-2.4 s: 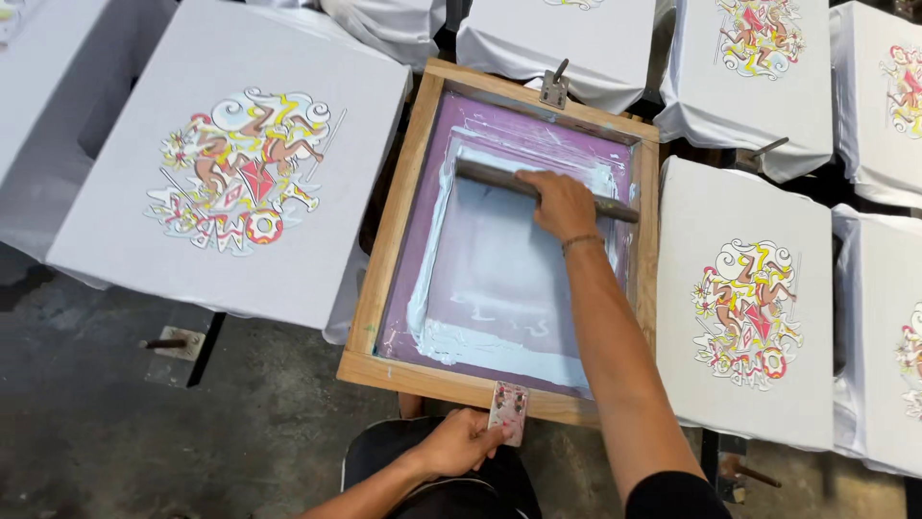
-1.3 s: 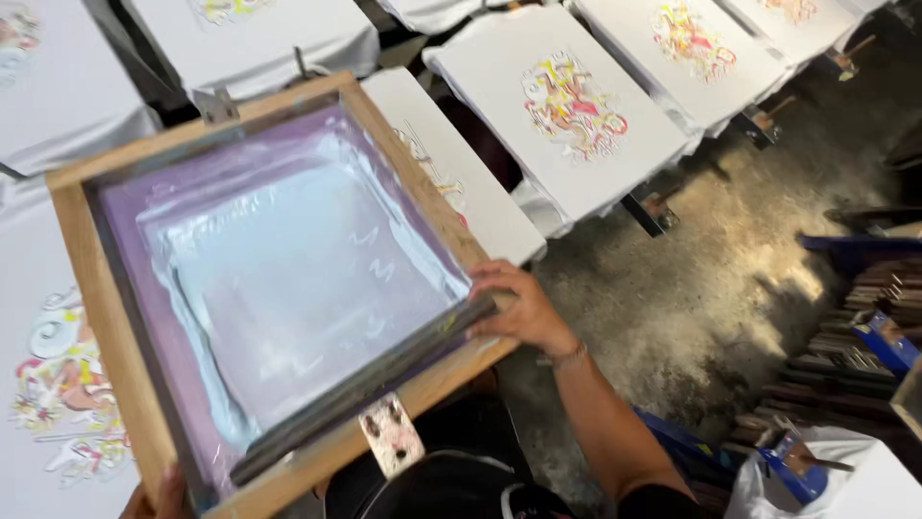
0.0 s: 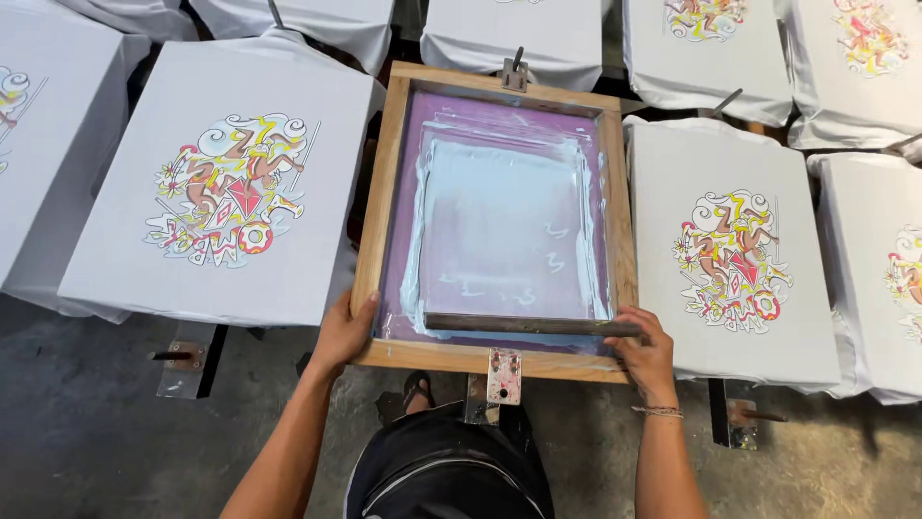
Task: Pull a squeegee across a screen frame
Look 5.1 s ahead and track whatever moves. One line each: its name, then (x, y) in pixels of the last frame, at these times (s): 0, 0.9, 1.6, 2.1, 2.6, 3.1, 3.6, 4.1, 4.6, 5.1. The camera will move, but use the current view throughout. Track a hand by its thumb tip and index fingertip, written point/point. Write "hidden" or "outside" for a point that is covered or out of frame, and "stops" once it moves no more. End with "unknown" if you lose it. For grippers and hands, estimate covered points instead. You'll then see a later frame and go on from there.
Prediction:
wooden screen printing frame with purple mesh: (498, 219) (492, 225) (491, 213) (498, 198) (498, 198) (498, 198) (489, 207) (479, 213) (492, 203) (584, 247)
dark wooden squeegee: (533, 326) (525, 319) (516, 311) (532, 127) (523, 89) (505, 299) (501, 300) (513, 160) (513, 338) (611, 383)
left hand: (380, 291)/(372, 299) (516, 381)/(514, 386) (481, 375)/(474, 356) (470, 130)/(464, 103) (471, 91)/(458, 68) (435, 301)/(430, 282) (497, 370)/(473, 395) (497, 378)/(474, 406) (406, 346)/(406, 348) (441, 328)/(425, 346)
right hand: (601, 337)/(616, 320) (610, 334)/(624, 316) (594, 323)/(607, 307) (572, 150)/(603, 118) (563, 113)/(589, 86) (568, 313)/(585, 303) (500, 310)/(465, 285) (516, 170)/(481, 146) (586, 352)/(590, 325) (702, 398)/(715, 369)

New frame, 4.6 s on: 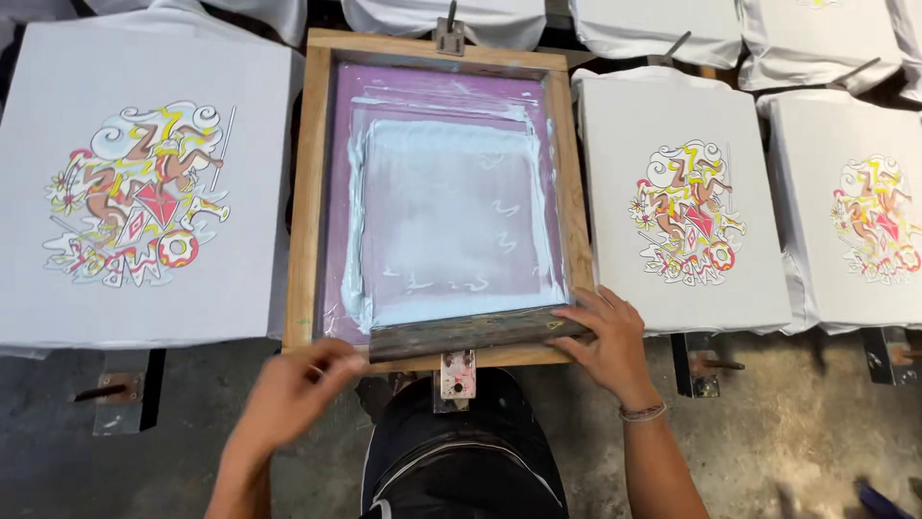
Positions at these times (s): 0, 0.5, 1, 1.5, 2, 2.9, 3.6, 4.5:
wooden screen printing frame with purple mesh: (439, 195) (540, 238) (547, 205) (527, 200) (522, 171) (522, 171) (388, 179) (307, 215)
dark wooden squeegee: (478, 333) (581, 372) (584, 313) (564, 316) (556, 187) (545, 267) (431, 316) (378, 345)
left hand: (360, 363)/(362, 362) (394, 343)/(380, 360) (428, 294)/(407, 302) (402, 293)/(391, 309) (489, 199)/(480, 178) (469, 272)/(462, 256) (428, 383)/(408, 420) (166, 342)/(172, 351)
right hand: (554, 340)/(556, 312) (671, 379)/(682, 346) (653, 316)/(665, 294) (625, 316)/(638, 296) (598, 203)/(627, 170) (607, 273)/(624, 255) (426, 328)/(380, 306) (444, 354)/(450, 326)

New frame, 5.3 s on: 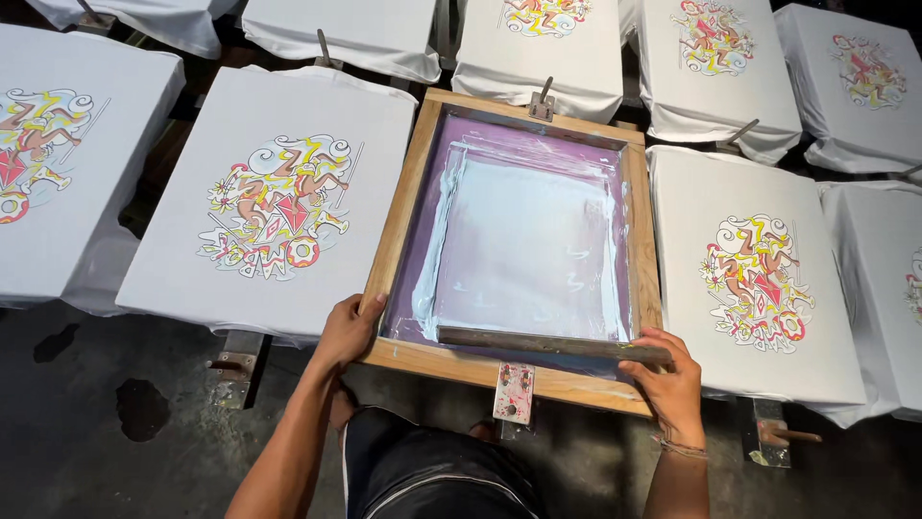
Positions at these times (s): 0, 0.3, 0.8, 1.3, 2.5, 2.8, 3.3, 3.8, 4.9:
wooden screen printing frame with purple mesh: (521, 242) (538, 228) (540, 242) (534, 235) (523, 237) (532, 236) stops
dark wooden squeegee: (553, 346) (569, 337) (579, 340) (578, 335) (563, 342) (577, 324) (566, 132) (558, 134) (573, 330)
left hand: (385, 294)/(381, 312) (443, 313)/(412, 316) (426, 311)/(403, 306) (489, 395)/(484, 398) (541, 400)/(532, 398) (514, 332)/(505, 311) (510, 133)/(505, 116) (507, 135)/(498, 113) (555, 405)/(527, 432)
right hand: (617, 362)/(637, 342) (628, 347)/(647, 327) (635, 351)/(646, 334) (631, 345)/(645, 328) (623, 352)/(635, 333) (633, 336)/(655, 316) (609, 153)/(634, 116) (597, 155)/(625, 131) (556, 336)/(520, 311)

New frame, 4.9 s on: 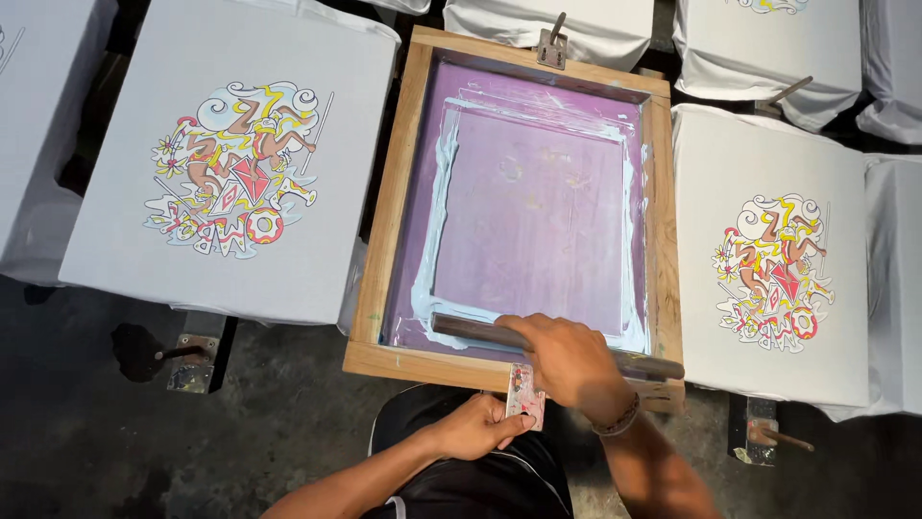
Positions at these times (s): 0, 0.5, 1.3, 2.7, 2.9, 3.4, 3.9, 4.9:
wooden screen printing frame with purple mesh: (526, 213) (511, 213) (537, 230) (540, 199) (540, 199) (540, 199) (540, 199) (526, 218)
dark wooden squeegee: (556, 347) (544, 332) (575, 376) (583, 200) (576, 88) (567, 154) (548, 318) (563, 339)
left hand: (530, 420)/(498, 447) (512, 408)/(480, 433) (382, 309)/(374, 332) (509, 201)/(505, 178) (511, 85)/(508, 59) (508, 148)/(486, 136) (515, 353)/(496, 335) (526, 403)/(492, 426)
right hand: (536, 353)/(499, 321) (535, 341)/(493, 316) (664, 407)/(676, 383) (626, 226)/(663, 199) (621, 117)/(657, 89) (609, 178)/(647, 159) (612, 336)/(631, 323) (569, 349)/(520, 323)

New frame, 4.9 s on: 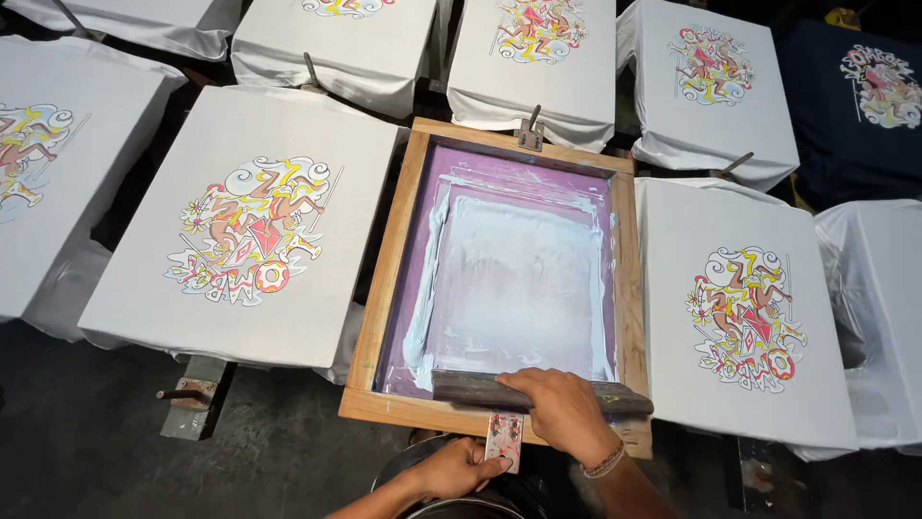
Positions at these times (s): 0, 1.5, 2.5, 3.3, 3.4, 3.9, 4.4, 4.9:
wooden screen printing frame with purple mesh: (507, 281) (710, 295) (706, 296) (706, 296) (706, 296) (688, 308) (677, 312) (674, 317)
dark wooden squeegee: (542, 394) (774, 413) (739, 230) (744, 408) (754, 406) (787, 416) (764, 430) (765, 447)
left hand: (508, 462)/(474, 487) (641, 380)/(605, 371) (685, 229)/(680, 209) (671, 399)/(676, 391) (723, 428)/(723, 416) (767, 506)/outside (737, 498)/outside (587, 387)/(571, 399)
right hand: (547, 403)/(499, 378) (840, 433)/(858, 415) (772, 252)/(811, 231) (797, 414)/(825, 418) (800, 425)/(820, 412) (774, 427)/(736, 395) (764, 442)/(723, 415) (841, 467)/(859, 440)

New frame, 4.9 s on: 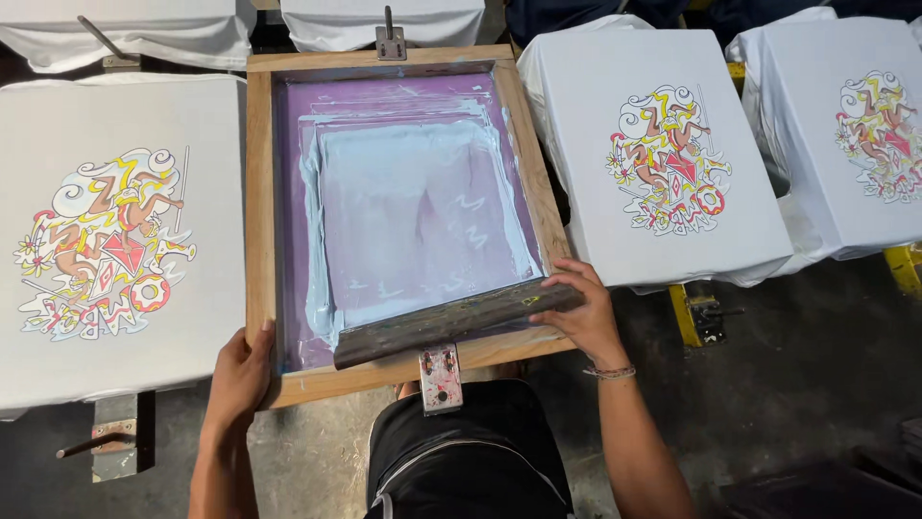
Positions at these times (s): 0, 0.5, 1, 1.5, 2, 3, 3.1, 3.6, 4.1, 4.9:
wooden screen printing frame with purple mesh: (403, 213) (470, 177) (505, 172) (507, 164) (508, 164) (502, 143) (502, 143) (502, 143) (495, 155) (494, 151)
dark wooden squeegee: (458, 321) (526, 290) (571, 254) (575, 242) (583, 235) (520, 69) (514, 30) (553, 235) (560, 217) (569, 254)
left hand: (270, 322)/(278, 337) (326, 275)/(324, 295) (392, 251)/(380, 272) (414, 244)/(399, 272) (412, 238)/(401, 265) (462, 88)/(444, 63) (459, 76)/(443, 52) (484, 241)/(482, 239) (560, 305)/(545, 335) (552, 312)/(527, 346)
right hand: (527, 317)/(544, 284) (594, 299)/(614, 269) (635, 250)/(649, 231) (638, 231)/(645, 213) (639, 222)/(646, 201) (563, 92)/(586, 53) (555, 81)/(580, 42) (604, 228)/(630, 224) (564, 224)/(519, 213) (577, 272)/(548, 248)

